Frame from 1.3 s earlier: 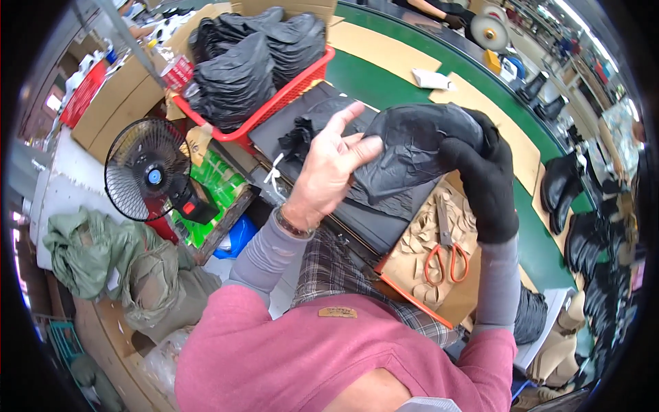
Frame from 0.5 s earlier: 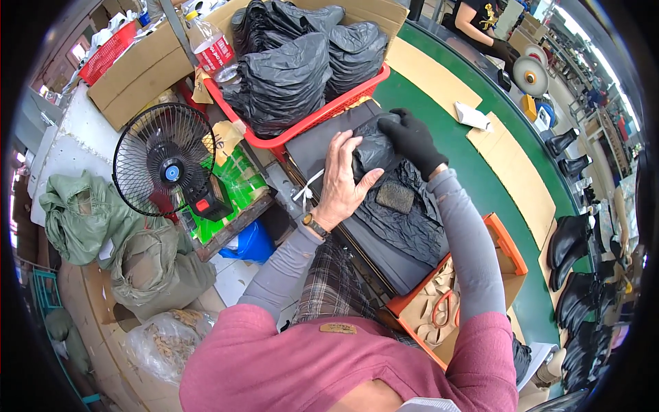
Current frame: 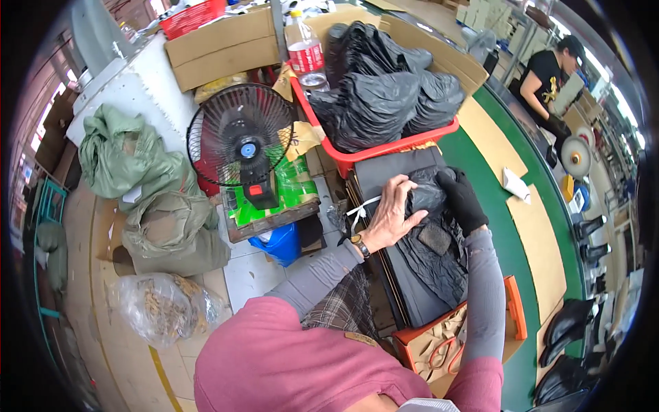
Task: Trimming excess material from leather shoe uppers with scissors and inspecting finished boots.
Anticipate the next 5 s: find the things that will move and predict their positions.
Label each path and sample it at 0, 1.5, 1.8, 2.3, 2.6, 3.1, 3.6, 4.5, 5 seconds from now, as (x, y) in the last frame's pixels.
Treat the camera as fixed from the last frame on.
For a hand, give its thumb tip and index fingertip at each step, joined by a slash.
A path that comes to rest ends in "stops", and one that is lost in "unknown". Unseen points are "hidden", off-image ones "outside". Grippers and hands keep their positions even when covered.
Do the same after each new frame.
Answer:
black paper-wrapped shoe insert: (424, 192) (425, 155) (391, 67) (344, 59) (339, 73) (344, 82) (342, 90) (358, 88) (360, 93)
small stack of black wrapped shoe inserts: (422, 203) (429, 190) (402, 107) (338, 70) (331, 86) hidden hidden hidden hidden
grey-brown rectangular block: (435, 238) (431, 207) (452, 204) (450, 209) stops
crumpled black tissue sheet: (438, 260) (446, 214) (441, 228) (441, 232) stops
left hand: (425, 214)/(413, 184) (407, 170)/(394, 135) (365, 84)/(341, 48) (341, 52)/(329, 44) (335, 72)/(327, 65) (336, 83)/(329, 75) (336, 100)/(337, 88) (364, 106)/(349, 87) (363, 110)/(354, 96)
right hand: (440, 177)/(443, 167) (424, 216)/(439, 195) (462, 204)/(463, 195) (446, 220)/(460, 214) (445, 219)/(460, 211) (446, 221)/(461, 214) (446, 219)/(460, 213) (375, 108)/(392, 63) (360, 109)/(373, 75)

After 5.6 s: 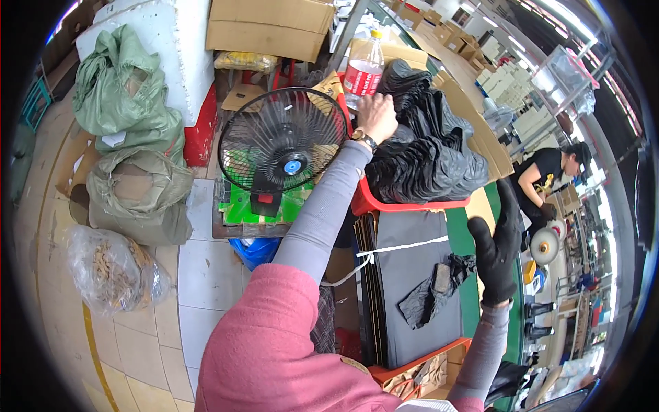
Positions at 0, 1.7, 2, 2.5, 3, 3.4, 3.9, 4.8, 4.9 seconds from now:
tan shoe insert wrapped in black paper: hidden outside outside outside (468, 399) (454, 405) outside (462, 405) (460, 404)
left hand: (395, 120)/(391, 107) (479, 199)/(503, 167) (484, 355)/(514, 346) outside (444, 391)/(462, 379) (432, 403)/(472, 394) (447, 400)/(472, 398) (442, 405)/outside (440, 404)/outside
right hand: (471, 219)/(504, 183) outside outside outside outside (454, 411)/(462, 410) (455, 411)/outside (462, 405)/(473, 403) (460, 405)/(470, 403)

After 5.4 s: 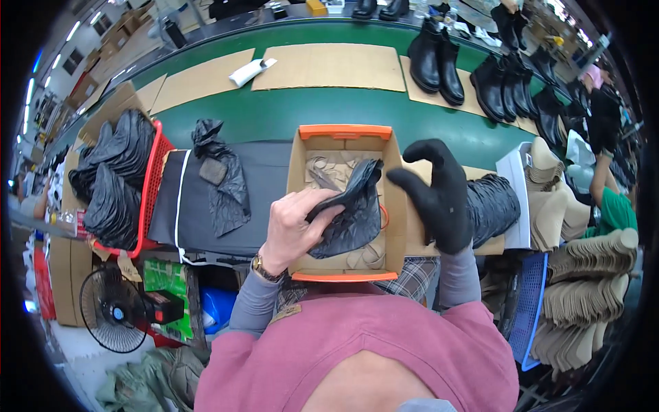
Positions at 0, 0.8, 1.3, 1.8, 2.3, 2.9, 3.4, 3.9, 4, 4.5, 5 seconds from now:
tan shoe insert wrapped in black paper: (350, 209) (351, 219) (330, 226) (336, 221) (325, 203) (329, 205) (330, 204) (327, 216) (328, 214) (341, 211) (354, 233)
left hand: (338, 210)/(336, 196) (321, 213)/(326, 206) (340, 199)/(321, 194) (336, 190)/(328, 186) (299, 170)/(300, 146) (301, 187)/(303, 180) (311, 196)/(328, 196) (295, 187)/(304, 178) (301, 194)/(314, 186) (320, 219)/(328, 173) (326, 237)/(354, 221)
right hand: (394, 172)/(412, 154) (391, 177)/(385, 174) (353, 246)/(351, 203) (364, 222)/(349, 193) (376, 226)/(353, 207) (372, 211)/(380, 190) (348, 201)/(349, 197) (350, 201)/(352, 179) (341, 202)/(345, 182) (370, 186)/(360, 181) (363, 202)/(350, 199)

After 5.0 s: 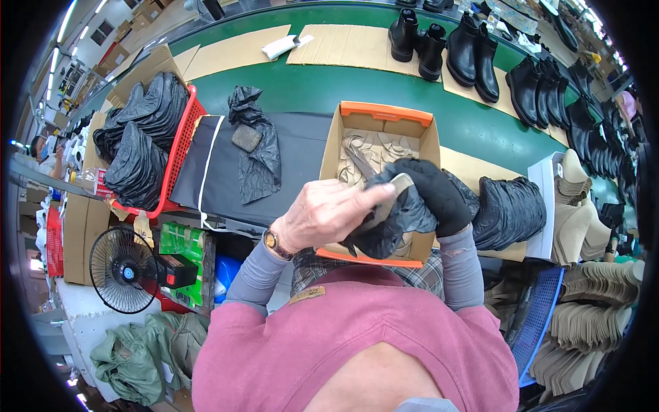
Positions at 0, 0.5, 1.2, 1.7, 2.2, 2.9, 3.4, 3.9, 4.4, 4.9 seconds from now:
tan shoe insert wrapped in black paper: (389, 211) (365, 190) (344, 193) (347, 207) (347, 209) (359, 187) (364, 204) (366, 208) (369, 215) (368, 216)
orange-handled scissors: (371, 175) (371, 175) (371, 175) (371, 175) (388, 197) (402, 213) (406, 214) (411, 217) (409, 222) (410, 224)
left hand: (360, 212)/(392, 197) (338, 174)/(332, 161) (341, 192)/(334, 143) (332, 204)/(334, 173) (321, 203)/(337, 177) (323, 182)/(336, 157) (327, 196)/(339, 179) (337, 199)/(342, 187) (337, 206)/(355, 184) (340, 210)/(352, 189)
right hand: (401, 181)/(388, 176) (394, 202)/(397, 183) (374, 187)/(375, 168) (375, 206)/(382, 195) (390, 211)/(401, 196) (427, 254)/(428, 228) (419, 251)/(430, 229) (417, 265)/(432, 238) (412, 261)/(428, 235) (407, 263)/(423, 239)

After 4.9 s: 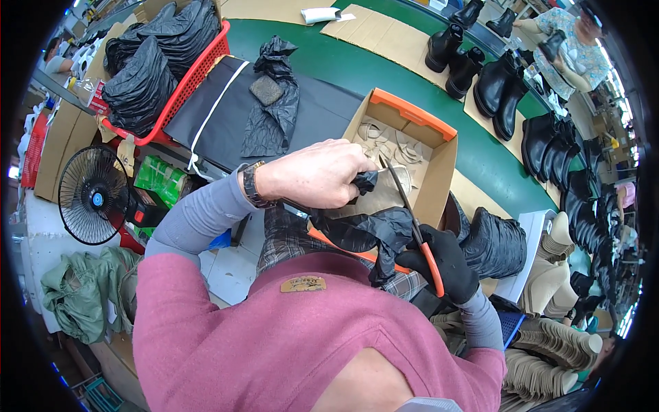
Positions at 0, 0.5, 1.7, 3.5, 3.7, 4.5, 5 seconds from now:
tan shoe insert wrapped in black paper: (376, 208) (377, 211) (385, 219) (404, 142) (417, 148) (405, 164) (413, 168)
orange-handled scissors: (417, 229) (419, 229) (416, 212) (382, 208) stops
left hand: (351, 193)/(367, 176) (353, 196)/(372, 177) (369, 218)/(378, 208) (376, 156)/(403, 102) (383, 159)/(404, 111) (410, 134)/(421, 118) (417, 176)/(432, 143)
right hand: (396, 265)/(416, 247) (402, 275)/(416, 241) (407, 261)/(417, 236) (502, 152)/(512, 117) (422, 169)/(436, 131) (415, 176)/(428, 153) (433, 184)/(441, 152)

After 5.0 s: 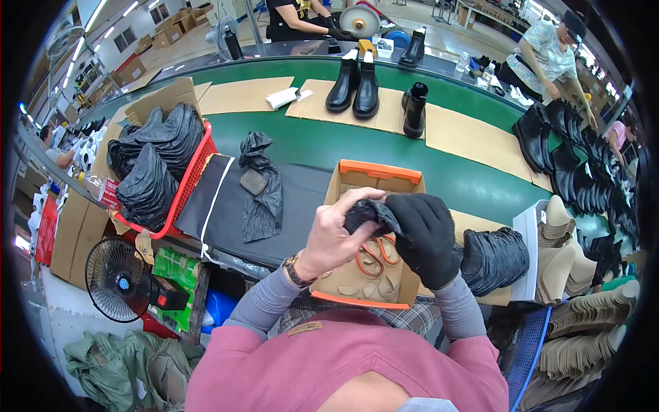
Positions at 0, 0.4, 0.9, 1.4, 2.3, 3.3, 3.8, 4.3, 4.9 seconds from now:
tan shoe insert wrapped in black paper: (373, 217) (393, 196) (367, 223) (353, 222) (361, 204) (363, 220) (336, 201) (333, 211) (339, 207)
left hand: (379, 222)/(382, 193) (391, 248)/(394, 233) (362, 224)/(360, 202) (344, 242)/(351, 165) (354, 228)/(328, 164) (352, 236)/(354, 209) (358, 229)/(333, 168) (340, 234)/(334, 182) (350, 230)/(340, 180)
right hand: (396, 224)/(390, 198) (433, 200)/(405, 176) (392, 227)/(379, 202) (380, 215)/(357, 205) (373, 232)/(391, 187) (390, 213)/(379, 202) (359, 250)/(359, 224) (408, 104)/(415, 83) (403, 123)/(402, 117)

